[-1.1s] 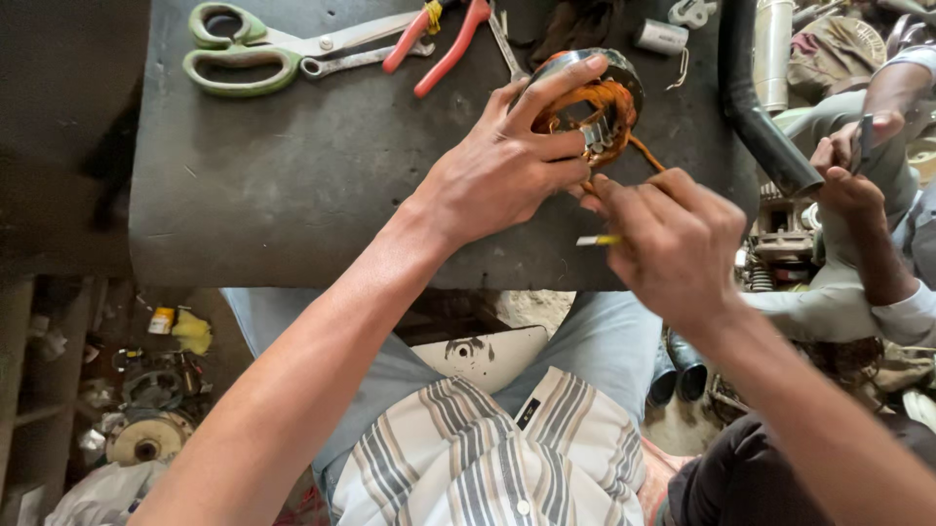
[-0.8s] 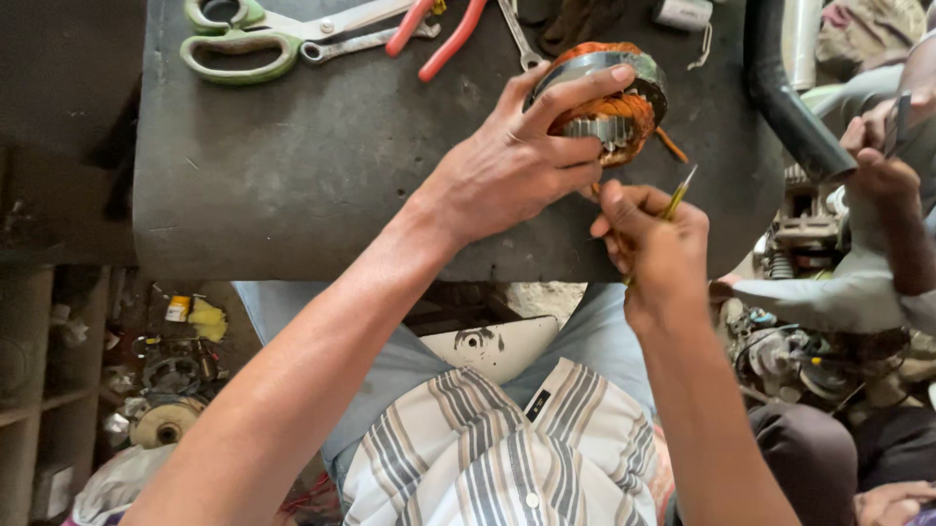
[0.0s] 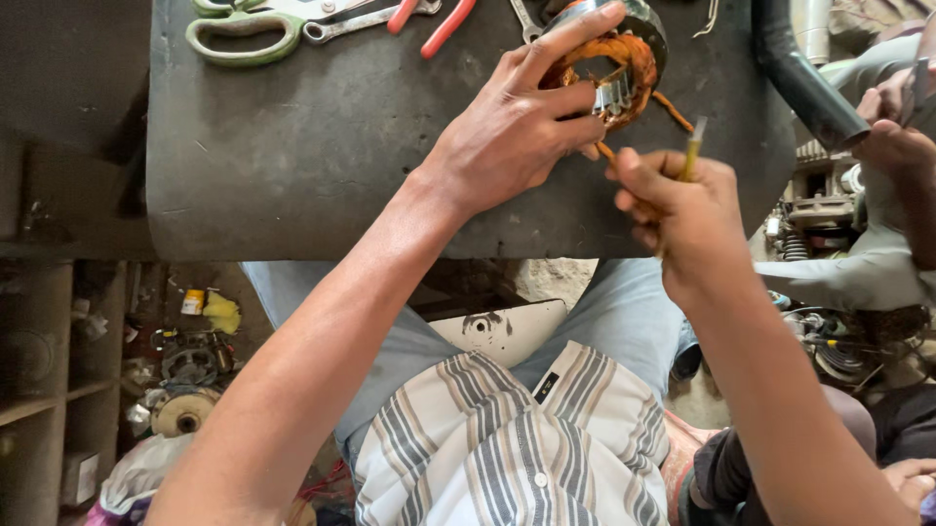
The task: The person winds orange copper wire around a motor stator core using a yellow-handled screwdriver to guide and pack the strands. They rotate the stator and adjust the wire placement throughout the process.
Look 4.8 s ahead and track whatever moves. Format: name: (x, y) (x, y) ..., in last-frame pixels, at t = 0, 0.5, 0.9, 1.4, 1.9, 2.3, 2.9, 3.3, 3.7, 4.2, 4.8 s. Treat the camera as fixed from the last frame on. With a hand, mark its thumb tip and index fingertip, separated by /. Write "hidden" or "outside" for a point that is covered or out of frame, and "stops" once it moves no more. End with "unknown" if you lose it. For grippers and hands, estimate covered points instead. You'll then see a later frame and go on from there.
yellow-handled screwdriver: (683, 178) (652, 198) (626, 215) (650, 237) (632, 191) (630, 277) (706, 131) (687, 112) (667, 146) (645, 184) (623, 156)
left hand: (572, 136)/(591, 127) (576, 149)/(586, 139) (570, 149)/(583, 139) (570, 163)/(581, 150) (574, 157)/(588, 148) (579, 164)/(587, 150) (562, 167)/(600, 152) (549, 188)/(602, 159) (564, 167)/(614, 38) (584, 179)/(591, 40) (581, 176)/(585, 37)
right hand: (623, 161)/(620, 183) (730, 199)/(702, 200) (597, 172)/(617, 151) (640, 188)/(601, 217) (598, 167)/(597, 202) (629, 225)/(617, 261) (678, 89)/(707, 18) (661, 68)/(670, 6) (725, 84)/(721, 75) (631, 190)/(649, 161) (618, 155)/(629, 137)

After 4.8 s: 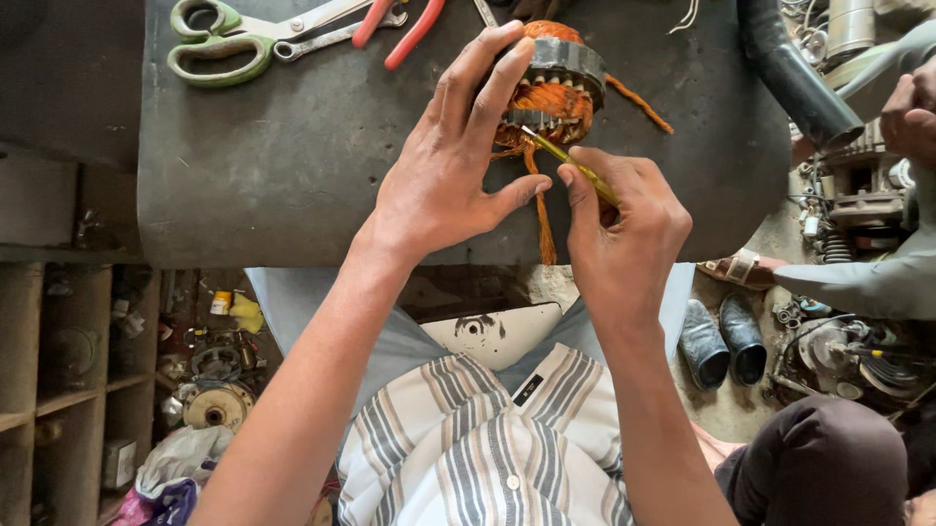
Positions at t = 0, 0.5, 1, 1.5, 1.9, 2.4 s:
yellow-handled screwdriver: (575, 168) (574, 169) (579, 170) (582, 174) (588, 191) (556, 187)
right hand: (569, 168)/(581, 149) (570, 166)/(578, 152) (575, 164)/(581, 159) (580, 167)/(586, 159) (598, 188)/(601, 177) (552, 196)/(553, 164)

